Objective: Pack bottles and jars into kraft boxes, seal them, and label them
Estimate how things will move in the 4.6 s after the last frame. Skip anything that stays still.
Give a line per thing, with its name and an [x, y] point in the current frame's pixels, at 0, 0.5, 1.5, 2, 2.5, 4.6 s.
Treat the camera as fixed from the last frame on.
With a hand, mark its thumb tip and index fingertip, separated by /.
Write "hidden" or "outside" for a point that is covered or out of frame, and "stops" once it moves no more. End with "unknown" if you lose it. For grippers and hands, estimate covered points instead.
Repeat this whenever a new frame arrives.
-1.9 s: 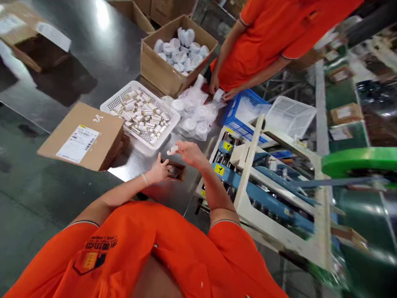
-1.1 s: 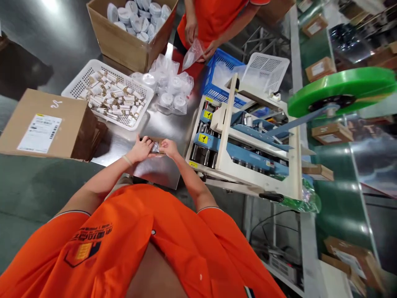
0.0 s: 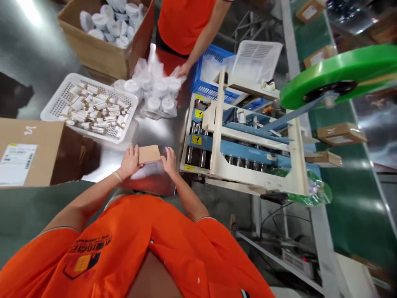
small kraft box: [149, 154] [195, 123] hidden hidden hidden hidden
small kraft box: [28, 153] [32, 152] [41, 150] [139, 164] [150, 166] [134, 153]
left hand: [143, 163]/[138, 145] [189, 129]/[190, 114] [22, 154]/[18, 156] [125, 164]/[125, 163] [153, 150]/[151, 148] [134, 163]/[127, 145]
right hand: [162, 157]/[163, 150] [168, 160]/[170, 157] [79, 155]/[81, 151] [153, 158]/[150, 160] [146, 167]/[141, 166] [148, 140]/[149, 138]

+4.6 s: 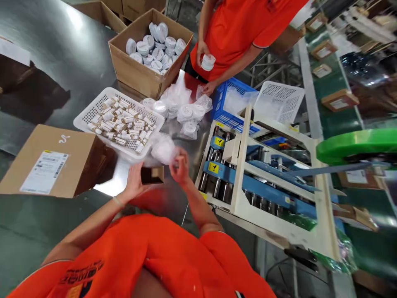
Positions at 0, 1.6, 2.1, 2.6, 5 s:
small kraft box: [50, 161] [50, 161] [50, 161] [50, 161] [155, 190]
left hand: [149, 183]/[146, 163] [160, 186]/[158, 183] [160, 185]/[158, 178] [153, 178]/[151, 169] [145, 189]/[147, 186]

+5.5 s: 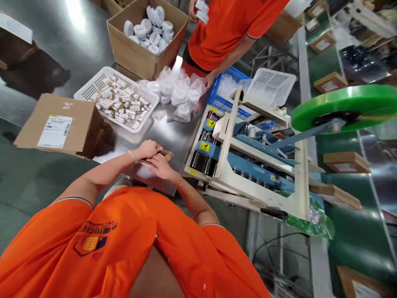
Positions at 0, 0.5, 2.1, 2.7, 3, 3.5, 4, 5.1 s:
small kraft box: [160, 158] [158, 153] [153, 146] [147, 145] [151, 146] [153, 145] [146, 145] [158, 152]
bagged white jars: hidden [183, 111] [178, 101] [147, 144] hidden hidden hidden hidden
small white bottle with gold cap: hidden hidden hidden hidden hidden [144, 111] hidden [159, 150]
left hand: [161, 146]/[159, 148] [150, 163]/[148, 161] [147, 154]/[150, 138] [151, 154]/[153, 145] [153, 156]/[155, 152] [153, 156]/[155, 152] [151, 156]/[147, 156] [159, 152]/[157, 144]
right hand: [147, 167]/[144, 162] [151, 155]/[150, 156] [174, 113]/[179, 108] [145, 151]/[149, 148] [138, 101]/[138, 95] [147, 114]/[143, 112] [151, 148]/[151, 148] [165, 156]/[166, 150]

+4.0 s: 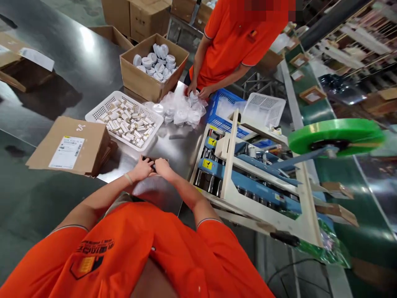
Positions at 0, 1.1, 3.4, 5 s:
small kraft box: [151, 165] [161, 171] hidden hidden
small kraft box: [67, 145] [67, 145] [149, 176] [154, 170]
left hand: [155, 175]/[151, 175] [163, 172]/[161, 163] [142, 173]/[140, 169] [153, 173]/[138, 155]
right hand: [156, 167]/[155, 167] [169, 175]/[169, 169] [162, 172]/[160, 174] [151, 180]/[157, 164]

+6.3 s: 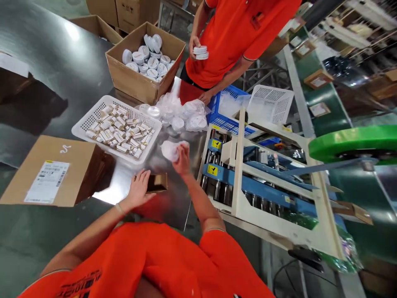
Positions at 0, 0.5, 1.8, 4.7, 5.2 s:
small kraft box: [156, 183] [151, 182] [165, 184] hidden hidden
small kraft box: [48, 171] [48, 171] [48, 171] [94, 164] [159, 191]
bagged white jars: [171, 151] [154, 186] hidden hidden hidden
left hand: [153, 191]/[151, 171] [156, 190]/[157, 177] [167, 195]/[169, 189] [84, 181]/[78, 180] unknown
right hand: [172, 160]/[171, 149] [147, 171]/[151, 169] [177, 181]/[175, 178] [117, 165]/[116, 163] [170, 186]/[163, 180]

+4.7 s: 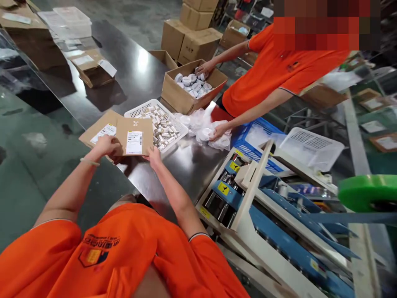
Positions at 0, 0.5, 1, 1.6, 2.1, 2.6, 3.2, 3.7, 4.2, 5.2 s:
small kraft box: [133, 137] [170, 177] [179, 180] [182, 181] [176, 177] [156, 164] [158, 166] [160, 162] [165, 162] [173, 173]
bagged white jars: hidden hidden hidden hidden hidden [210, 135] [200, 141] [165, 167] hidden hidden
right hand: [146, 145]/[146, 144] [179, 181]/[175, 173] [182, 175]/[176, 177] [181, 175]/[181, 177] [174, 190]/[182, 176] [185, 161]/[183, 160] [195, 143]/[202, 137] [169, 172]/[168, 164] [168, 145]/[166, 143] [177, 179]/[176, 180]

